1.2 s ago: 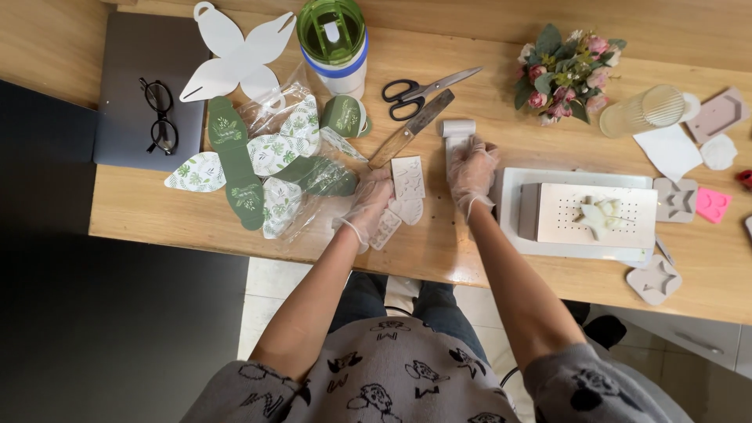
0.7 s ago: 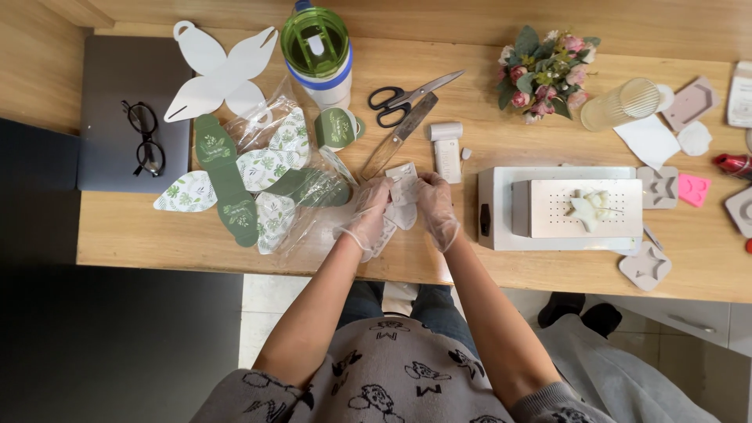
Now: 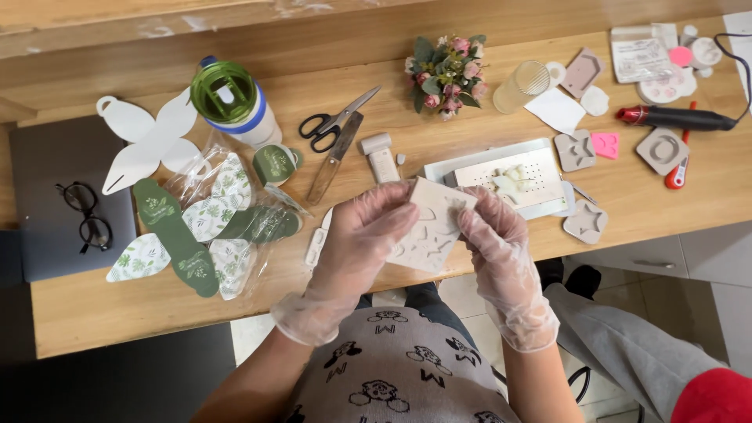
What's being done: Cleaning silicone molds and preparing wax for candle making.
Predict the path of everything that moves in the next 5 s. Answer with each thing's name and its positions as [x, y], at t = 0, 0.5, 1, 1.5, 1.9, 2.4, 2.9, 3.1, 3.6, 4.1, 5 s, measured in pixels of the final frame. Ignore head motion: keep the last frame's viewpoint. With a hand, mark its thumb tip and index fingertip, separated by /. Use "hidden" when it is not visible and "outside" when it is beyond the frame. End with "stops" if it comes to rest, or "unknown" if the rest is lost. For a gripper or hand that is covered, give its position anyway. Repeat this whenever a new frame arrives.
rectangular cream silicone mold with shaped cavities: [430, 226] [456, 247] [409, 250] [439, 237] [463, 255] [516, 219] [484, 252] [491, 261] [480, 312] [486, 292] [580, 312]
wooden-handled needle tool: hidden hidden [571, 176] [571, 176] [571, 176] [571, 176] [571, 176] [571, 176] [571, 176] [598, 199] [724, 307]
left hand: [411, 210]/[420, 195] [447, 243]/[462, 212] [388, 224]/[397, 206] [423, 207]/[425, 197] [446, 220]/[447, 213] [506, 178]/[502, 169] [468, 210]/[473, 200] [469, 227]/[478, 214] [452, 298]/[461, 274] [466, 275]/[462, 250] [584, 297]/[590, 280]
right hand: [460, 210]/[453, 198] [497, 217]/[487, 199] [553, 236]/[542, 231] [617, 228]/[611, 221] [578, 274]/[575, 276] [562, 267]/[560, 268] [587, 254]/[586, 255] [595, 264]/[595, 264] [588, 189]/[584, 184] [546, 135]/[557, 147] [616, 288]/[617, 244]

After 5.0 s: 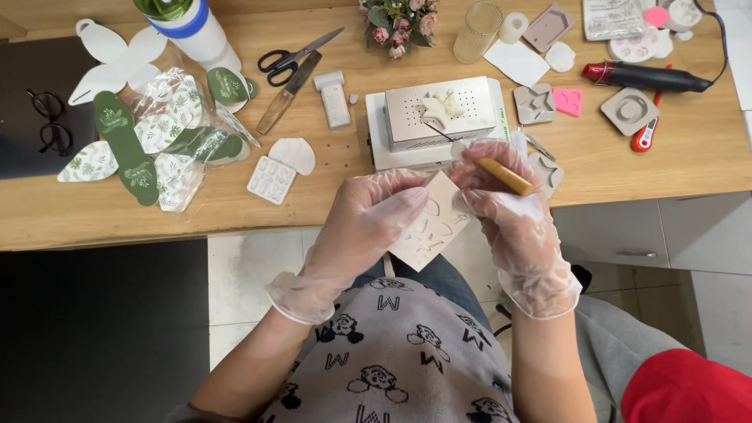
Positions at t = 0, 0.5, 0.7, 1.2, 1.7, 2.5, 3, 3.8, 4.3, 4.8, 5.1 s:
rectangular cream silicone mold with shaped cavities: [430, 221] [440, 221] [442, 221] [430, 209] [432, 210] [405, 210] [401, 212] [376, 161] [404, 110] [388, 122] [388, 122]
wooden-handled needle tool: [488, 163] [489, 164] [490, 165] [495, 167] [483, 162] [462, 149] [451, 145] [508, 150] [512, 106] [508, 141] [525, 166]
left hand: [422, 198]/[440, 188] [437, 204]/[453, 217] [437, 203]/[454, 213] [422, 180]/[434, 176] [429, 178]/[436, 180] [423, 176]/[420, 190] [423, 178]/[415, 196] [378, 128]/[378, 134] [395, 88]/[389, 95] [489, 200]/[485, 166] [469, 185]/[460, 188]
right hand: [469, 199]/[472, 154] [470, 193]/[471, 153] [471, 192]/[473, 154] [472, 177]/[478, 152] [470, 177]/[473, 155] [454, 176]/[463, 149] [448, 183]/[450, 141] [541, 146]/[533, 176] [536, 144]/[518, 140] [480, 125]/[522, 115] [454, 133]/[517, 121]

